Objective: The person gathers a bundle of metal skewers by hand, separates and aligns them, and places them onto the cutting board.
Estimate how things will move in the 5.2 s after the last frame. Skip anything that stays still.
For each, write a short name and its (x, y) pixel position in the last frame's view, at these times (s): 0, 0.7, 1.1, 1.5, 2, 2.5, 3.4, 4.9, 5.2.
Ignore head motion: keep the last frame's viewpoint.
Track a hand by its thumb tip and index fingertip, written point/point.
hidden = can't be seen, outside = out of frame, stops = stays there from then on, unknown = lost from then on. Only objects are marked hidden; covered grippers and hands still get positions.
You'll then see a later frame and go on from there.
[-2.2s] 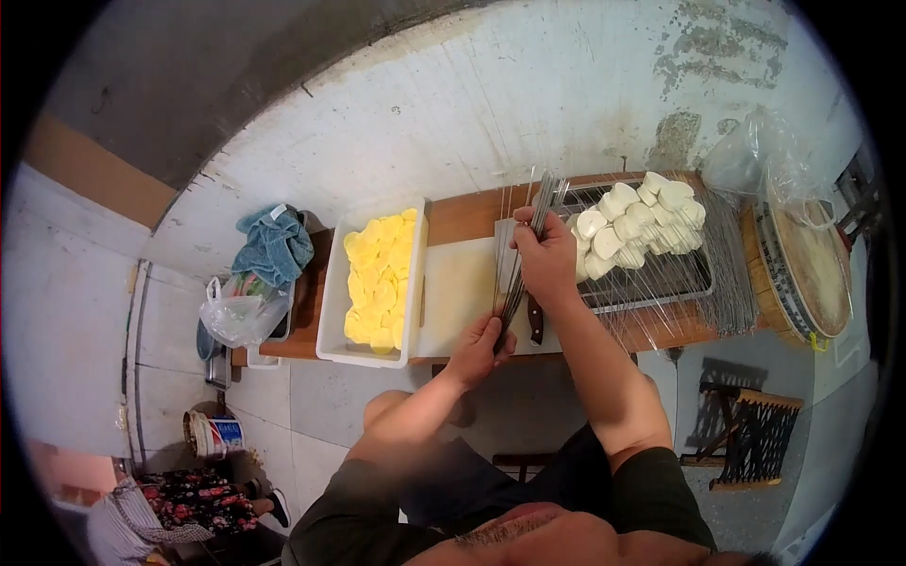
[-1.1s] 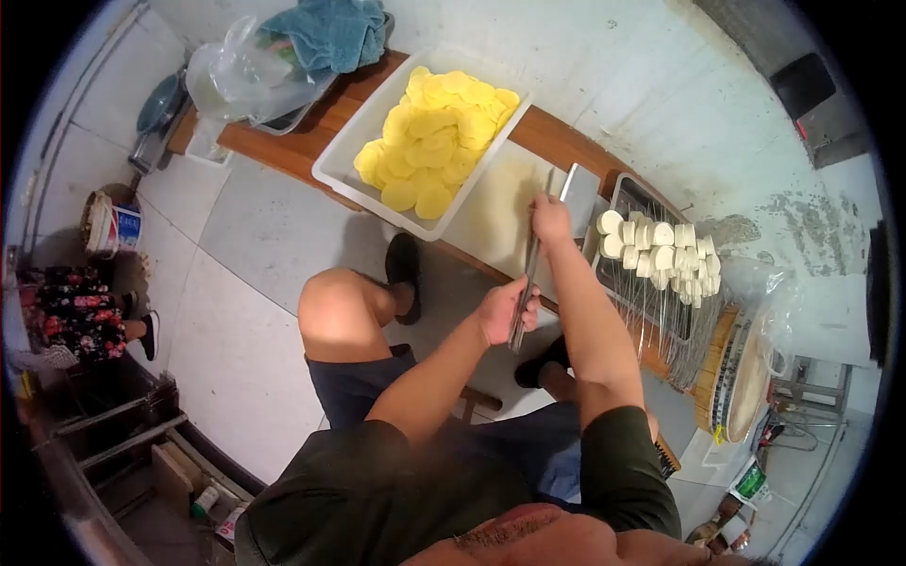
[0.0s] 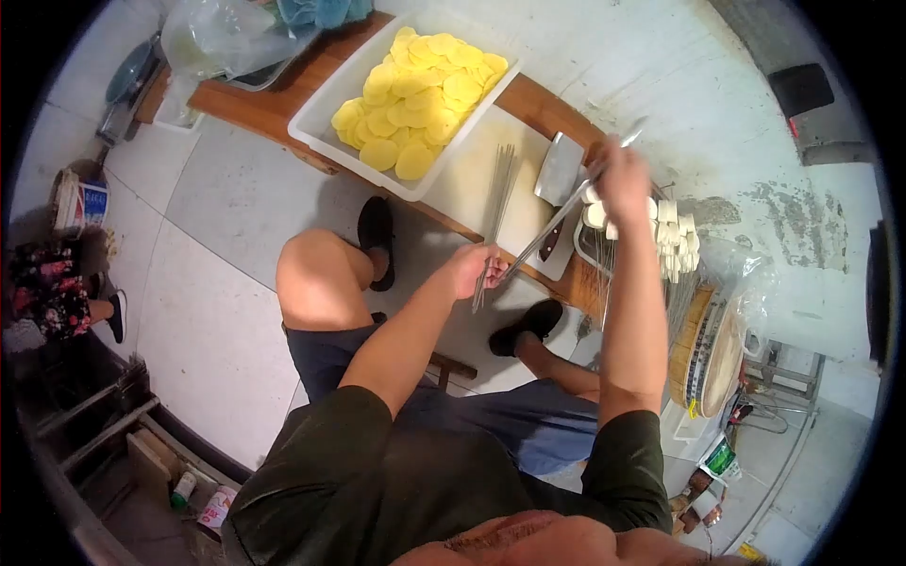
bundle of metal skewers: (495, 226) (503, 218) (501, 211) (492, 177) (518, 158) stops
bundle of metal skewers: hidden hidden hidden hidden hidden (678, 304) (689, 340) (612, 220) (667, 233)
left hand: (498, 247)/(501, 258) (507, 240)/(513, 246) (505, 227)/(509, 236) (501, 203)/(487, 200) (516, 195)/(507, 182) (517, 193)/(505, 182) (536, 279)/(533, 271) (586, 230)/(581, 226) (596, 264)/(581, 264)
right hand: (610, 138)/(597, 165) (513, 265)/(507, 242) (519, 285)/(518, 256) (672, 354)/(679, 343) (675, 349)/(675, 355) (661, 322)/(664, 333) (684, 386)/(680, 388) (636, 203)/(619, 216) (718, 217)/(698, 230)

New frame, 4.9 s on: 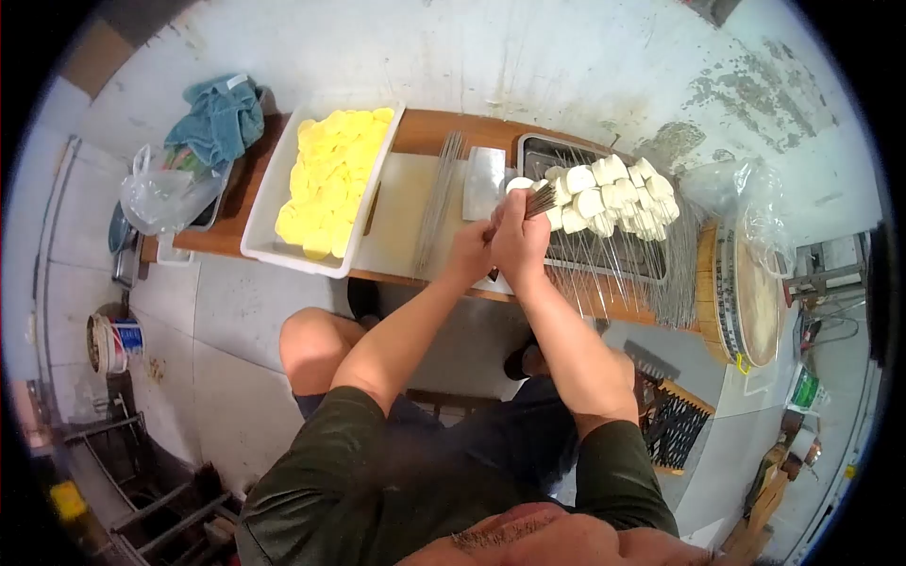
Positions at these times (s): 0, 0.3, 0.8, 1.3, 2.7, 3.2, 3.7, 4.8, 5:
bundle of metal skewers: (515, 216) (563, 203) (496, 195) (517, 186) (502, 173) (504, 176) (509, 179) stops
left hand: (505, 236)/(502, 234) (511, 270)/(500, 276) (463, 268)/(470, 287) (483, 256)/(483, 267) (474, 249)/(478, 252) (475, 249)/(479, 253) stops
right hand: (514, 189)/(505, 212) (595, 151)/(577, 182) (543, 184)/(532, 180) (556, 174)/(544, 175) (557, 163)/(559, 149) (558, 164)/(555, 161) (552, 164)/(562, 171) (555, 160)/(558, 159) (550, 161)/(555, 164)

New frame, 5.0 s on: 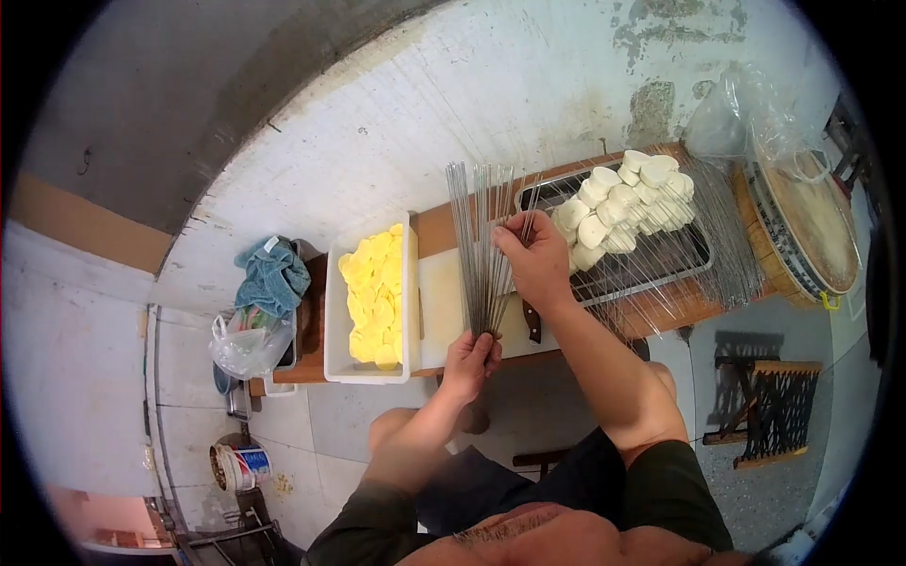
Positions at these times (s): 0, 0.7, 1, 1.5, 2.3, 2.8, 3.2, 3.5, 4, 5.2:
right hand: (501, 232)/(508, 231) (502, 228)/(507, 226) (500, 231)/(507, 227) (503, 228)/(509, 226) (494, 228)/(503, 201) (499, 226)/(500, 222) (498, 228)/(502, 229) (501, 226)/(500, 223) (497, 228)/(498, 216) (496, 227)/(504, 231)

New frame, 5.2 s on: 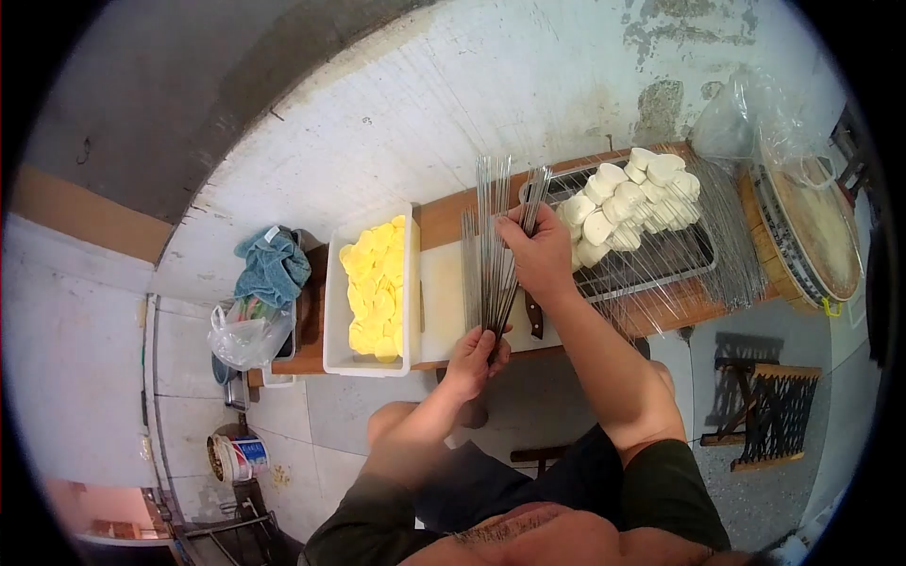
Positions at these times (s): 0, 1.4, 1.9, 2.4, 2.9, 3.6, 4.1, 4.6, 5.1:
right hand: (502, 221)/(510, 225) (507, 220)/(511, 223) (507, 219)/(512, 220) (505, 218)/(509, 203) (507, 219)/(510, 205) (508, 220)/(512, 222) (507, 218)/(507, 202) (507, 218)/(506, 212) (502, 222)/(508, 224)

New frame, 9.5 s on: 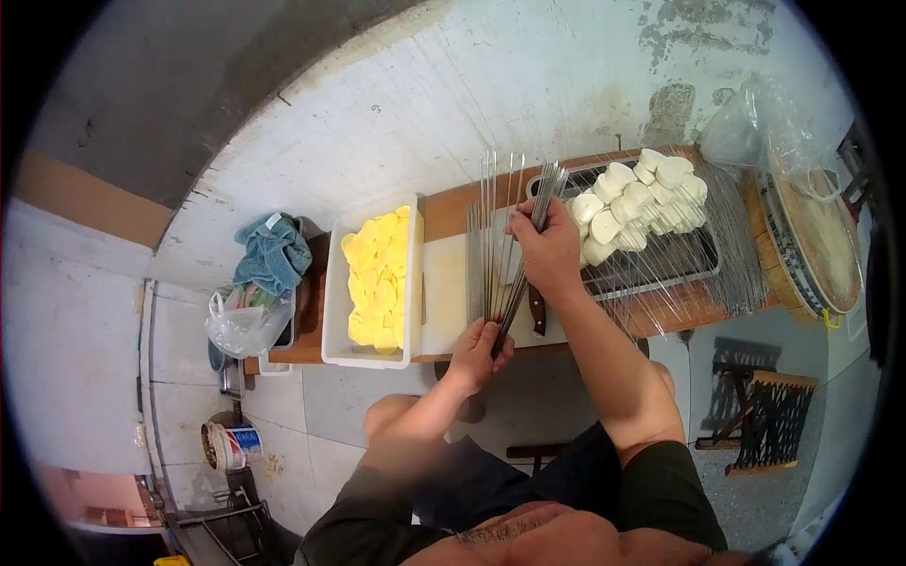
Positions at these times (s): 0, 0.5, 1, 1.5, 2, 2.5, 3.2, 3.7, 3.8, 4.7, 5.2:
bundle of metal skewers: (515, 256) (518, 256) (519, 257) (520, 256) (520, 257) (521, 258) (522, 259) (522, 266) (528, 284) (458, 337) (455, 354)
left hand: (498, 324)/(505, 320) (495, 321)/(508, 320) (498, 324)/(512, 327) (493, 320)/(509, 322) (498, 322)/(514, 323) (496, 322)/(517, 319) (499, 324)/(520, 320) (497, 325)/(526, 333) (506, 331)/(532, 346) (462, 370)/(480, 383) (450, 369)/(466, 379)
right hand: (519, 215)/(523, 216) (515, 216)/(519, 193) (515, 215)/(518, 217) (521, 211)/(518, 204) (513, 214)/(515, 196) (513, 216)/(514, 212) (512, 213)/(510, 204) (521, 211)/(516, 214) (527, 211)/(523, 222) (429, 284)/(446, 287) (426, 295)/(437, 310)

